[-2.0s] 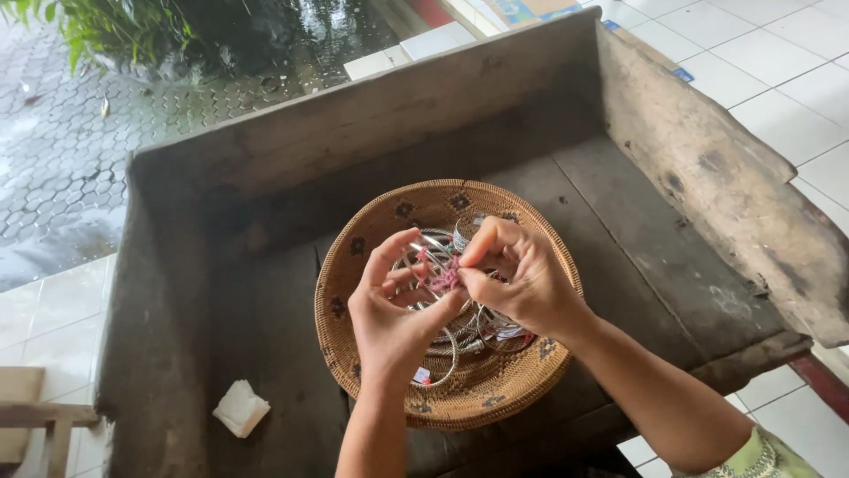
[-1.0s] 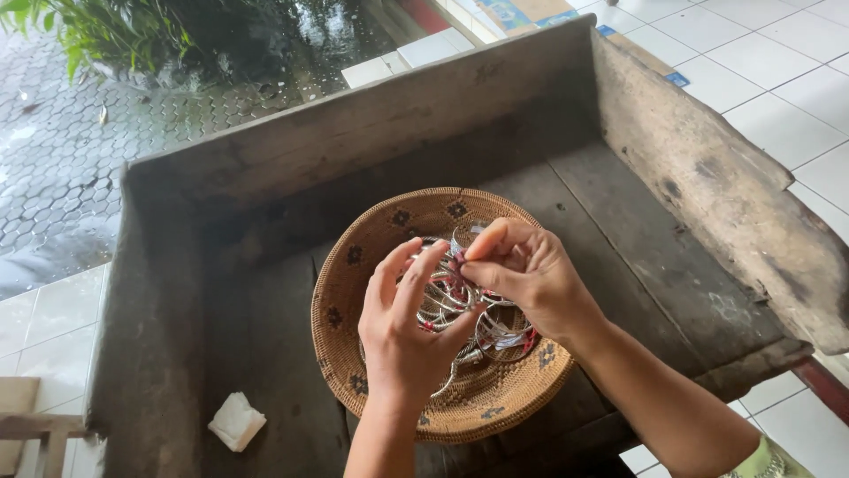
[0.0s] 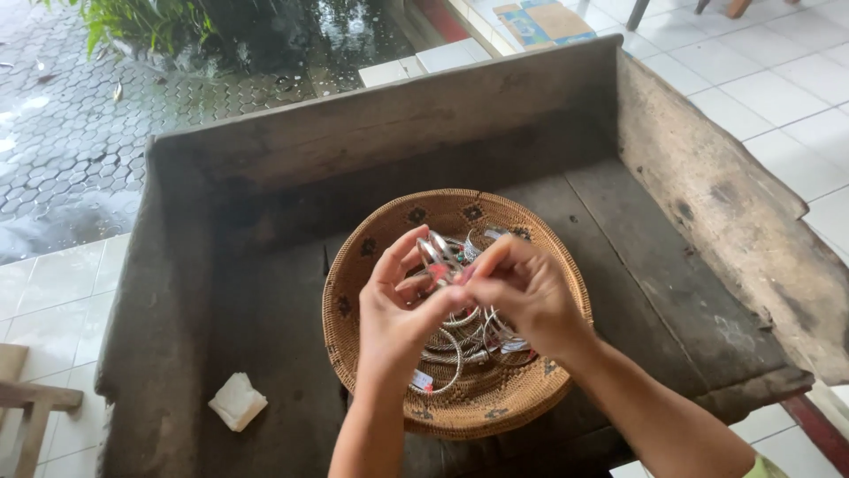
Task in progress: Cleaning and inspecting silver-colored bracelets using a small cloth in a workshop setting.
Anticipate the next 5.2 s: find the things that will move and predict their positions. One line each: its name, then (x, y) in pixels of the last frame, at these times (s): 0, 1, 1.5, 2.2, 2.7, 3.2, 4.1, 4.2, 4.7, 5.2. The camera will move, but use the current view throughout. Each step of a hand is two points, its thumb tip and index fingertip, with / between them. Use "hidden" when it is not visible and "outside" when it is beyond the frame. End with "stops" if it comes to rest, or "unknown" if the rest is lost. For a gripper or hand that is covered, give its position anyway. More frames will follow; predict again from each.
small pink polishing cloth: (466, 275) (484, 263) (473, 256) (476, 260) (479, 253) (476, 265) (468, 269) (469, 270) (466, 281) (503, 236)
bunch of silver bangles with red tie: (440, 260) (467, 266) (432, 250) (457, 263) (448, 251) (435, 255) (450, 265) (441, 260) (437, 259) (486, 277)
left hand: (472, 295)/(421, 228) (455, 302)/(473, 242) (428, 261)/(398, 212) (476, 294)/(445, 221) (439, 274)/(381, 215) (434, 266)/(415, 215) (475, 299)/(431, 221) (469, 297)/(421, 222) (395, 251)/(434, 222) (443, 286)/(463, 284)
right hand: (467, 286)/(467, 280) (485, 251)/(470, 251) (477, 263)/(467, 258) (482, 263)/(472, 262) (481, 263)/(473, 259) (471, 273)/(466, 268) (474, 264)/(460, 273) (476, 268)/(461, 276) (465, 283)/(453, 287) (517, 239)/(498, 228)

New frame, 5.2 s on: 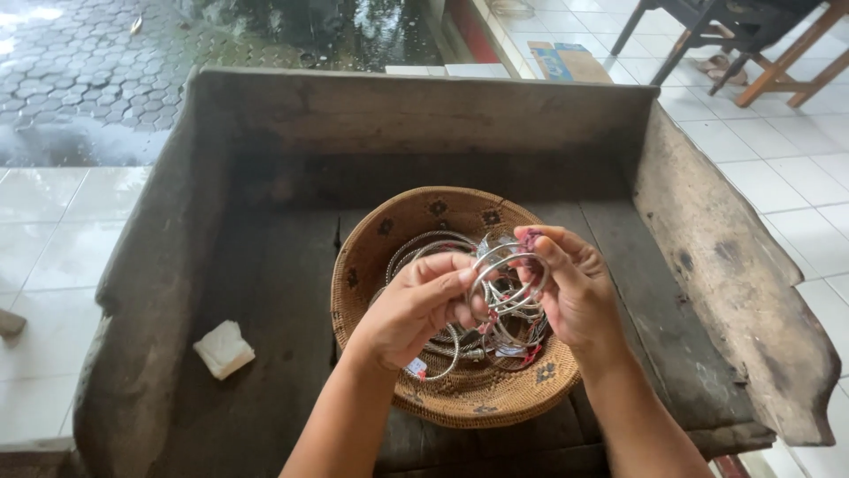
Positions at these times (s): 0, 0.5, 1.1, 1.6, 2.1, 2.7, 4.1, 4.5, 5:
small pink polishing cloth: (529, 243) (508, 254) (523, 242) (528, 240) (505, 251) (517, 246) (512, 249) (497, 255) (505, 249)
bunch of silver bangles with red tie: (508, 276) (481, 252) (494, 256) (498, 255) (474, 237) (487, 254) (493, 248) (482, 234) (481, 234)
left hand: (470, 274)/(489, 277) (504, 293)/(507, 282) (508, 299)/(516, 297) (503, 301)/(518, 308) (487, 283)/(496, 286) (505, 296)/(514, 293) (513, 303)/(506, 289) (495, 279)/(497, 282) (487, 283)/(495, 285)
right hand: (543, 248)/(525, 235) (510, 257)/(505, 238) (525, 256)/(526, 244) (538, 246)/(536, 236) (513, 261)/(512, 258) (520, 247)/(527, 241) (520, 247)/(524, 238) (501, 264)/(510, 262) (505, 249)/(513, 244)

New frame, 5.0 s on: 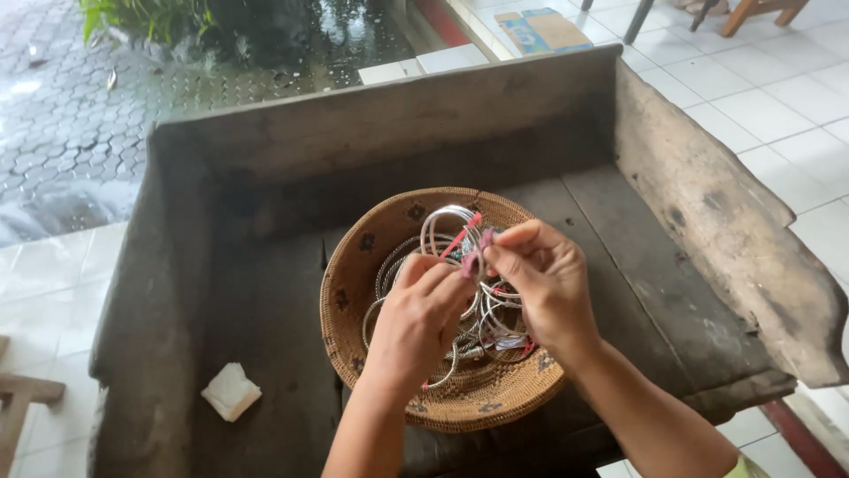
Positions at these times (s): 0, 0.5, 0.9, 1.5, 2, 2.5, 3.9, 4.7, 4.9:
small pink polishing cloth: (479, 252) (465, 254) (490, 225) (471, 250) (490, 234) (479, 253) (480, 230) (468, 265) (498, 225)
bunch of silver bangles with red tie: (452, 242) (458, 245) (434, 234) (454, 242) (469, 256) (458, 267) (458, 248) (446, 241) (470, 254)
left hand: (466, 290)/(475, 290) (470, 284)/(460, 285) (452, 272)/(459, 274) (470, 282)/(460, 301) (461, 287)/(460, 307) (450, 275)/(464, 292) (463, 278)/(478, 283) (461, 282)/(471, 283) (481, 291)/(493, 296)
right hand: (478, 252)/(485, 245) (470, 270)/(479, 261) (507, 238)/(508, 220) (486, 263)/(473, 247) (503, 237)/(493, 230) (472, 262)/(462, 247) (491, 234)/(485, 220) (486, 258)/(473, 251) (510, 225)/(495, 220)

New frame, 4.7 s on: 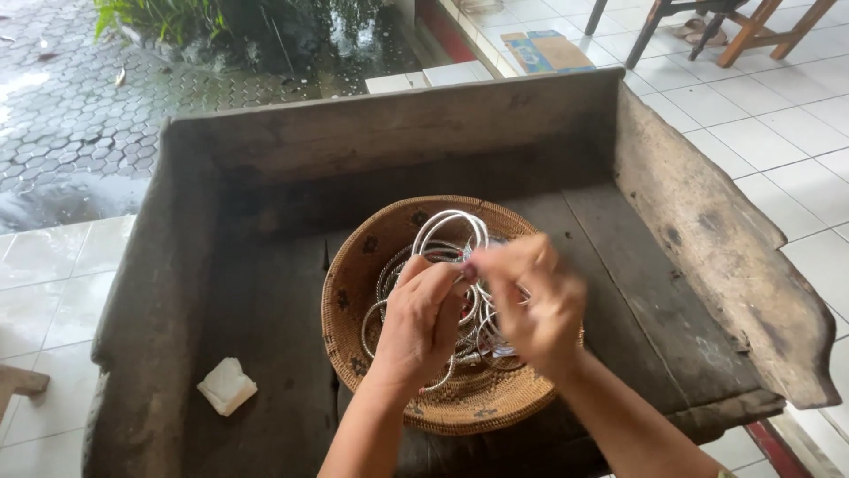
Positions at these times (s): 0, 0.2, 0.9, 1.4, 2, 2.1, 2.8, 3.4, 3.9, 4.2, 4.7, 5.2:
small pink polishing cloth: (471, 268) (501, 231) (472, 249) (497, 235) (513, 221) (518, 220) (467, 273) (487, 260) (478, 265) (473, 273) (505, 244) (452, 274)
bunch of silver bangles with red tie: (450, 244) (473, 258) (462, 260) (467, 254) (491, 255) (491, 246) (437, 248) (446, 247) (457, 264) (450, 255) (482, 264) (407, 242)
left hand: (463, 285)/(473, 286) (482, 294)/(494, 300) (486, 299)/(487, 292) (496, 293)/(497, 296) (490, 296)/(497, 292) (494, 293)/(481, 261) (468, 285)/(455, 232) (472, 285)/(479, 287) (492, 305)/(487, 295) (482, 290)/(480, 292) (484, 309)/(495, 296) (446, 264)/(446, 258)
right hand: (489, 262)/(477, 254) (513, 232)/(499, 226) (485, 246)/(475, 238) (500, 235)/(499, 226) (520, 229)/(523, 215) (523, 227)/(527, 215) (468, 277)/(475, 272) (486, 270)/(490, 262) (479, 271)/(484, 270) (479, 278)/(485, 279) (513, 248)/(516, 253) (452, 286)/(452, 282)

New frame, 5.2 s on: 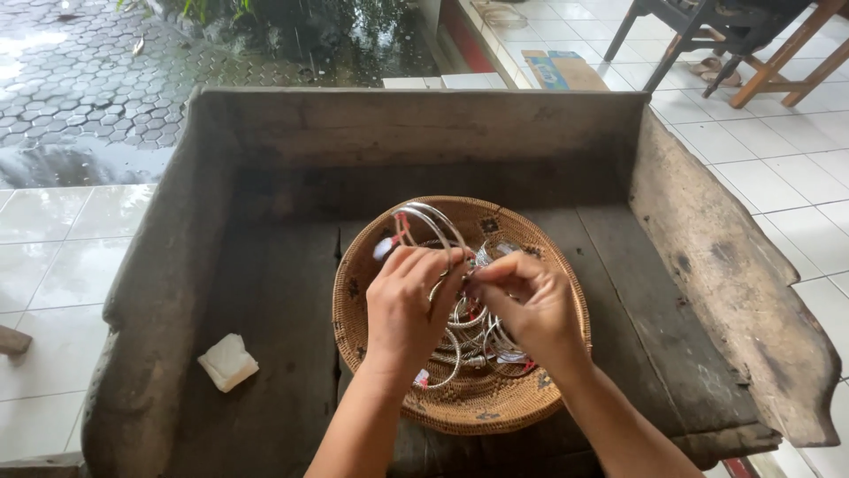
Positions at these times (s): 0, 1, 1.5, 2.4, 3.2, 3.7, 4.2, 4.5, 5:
small pink polishing cloth: (471, 276) (545, 247) (528, 263) (501, 256) (508, 268) (494, 266) (490, 275) (516, 252) (482, 301)
bunch of silver bangles with red tie: (431, 239) (508, 258) (499, 281) (477, 266) (490, 272) (485, 249) (484, 255) (497, 263) (472, 271)
left hand: (468, 266)/(468, 259) (490, 281)/(488, 264) (494, 302)/(494, 293) (497, 309)/(501, 294) (493, 314)/(504, 312) (486, 298)/(493, 297) (493, 303)/(500, 295) (497, 309)/(502, 310) (440, 263)/(469, 221)
right hand: (470, 288)/(470, 285) (542, 246)/(534, 231) (516, 262)/(509, 255) (503, 256)/(506, 259) (508, 270)/(515, 261) (494, 272)/(502, 270) (486, 277)/(498, 279) (521, 252)/(527, 249) (475, 313)/(487, 317)

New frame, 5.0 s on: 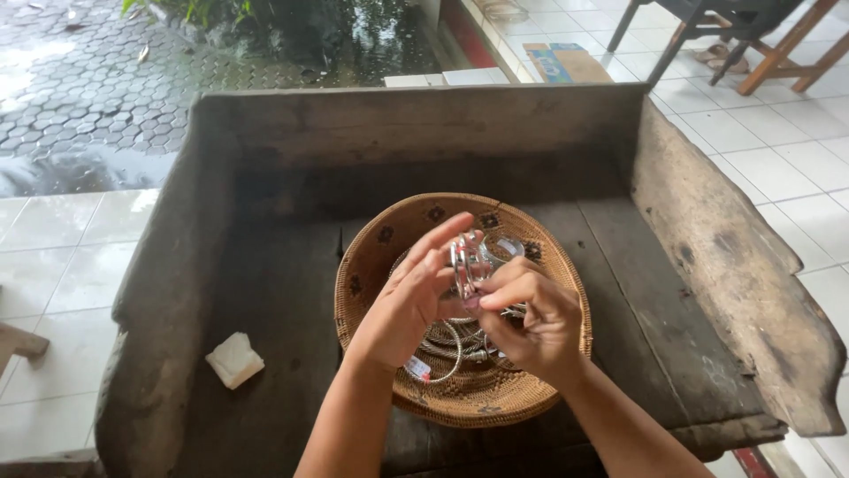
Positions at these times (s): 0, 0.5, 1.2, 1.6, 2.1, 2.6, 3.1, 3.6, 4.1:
small pink polishing cloth: (479, 295) (493, 290) (484, 281) (513, 252) (503, 248) (528, 250) (499, 252) (526, 271) (511, 244)
bunch of silver bangles with red tie: (468, 266) (484, 277) (458, 254) (446, 264) (478, 300) (455, 292) (466, 309) (476, 303) (471, 277)
left hand: (435, 258)/(465, 216) (507, 333)/(491, 232) (489, 301)/(448, 213) (420, 270)/(455, 216) (460, 319)/(503, 261) (443, 307)/(486, 246) (443, 316)/(496, 276) (444, 309)/(504, 268) (444, 283)/(487, 258)
right hand: (472, 307)/(484, 310) (493, 293)/(511, 293) (484, 282)/(488, 275) (523, 254)/(519, 240) (513, 248)/(516, 248) (541, 237)/(541, 238) (504, 256)/(506, 250) (530, 270)/(525, 258) (518, 232)/(517, 226)

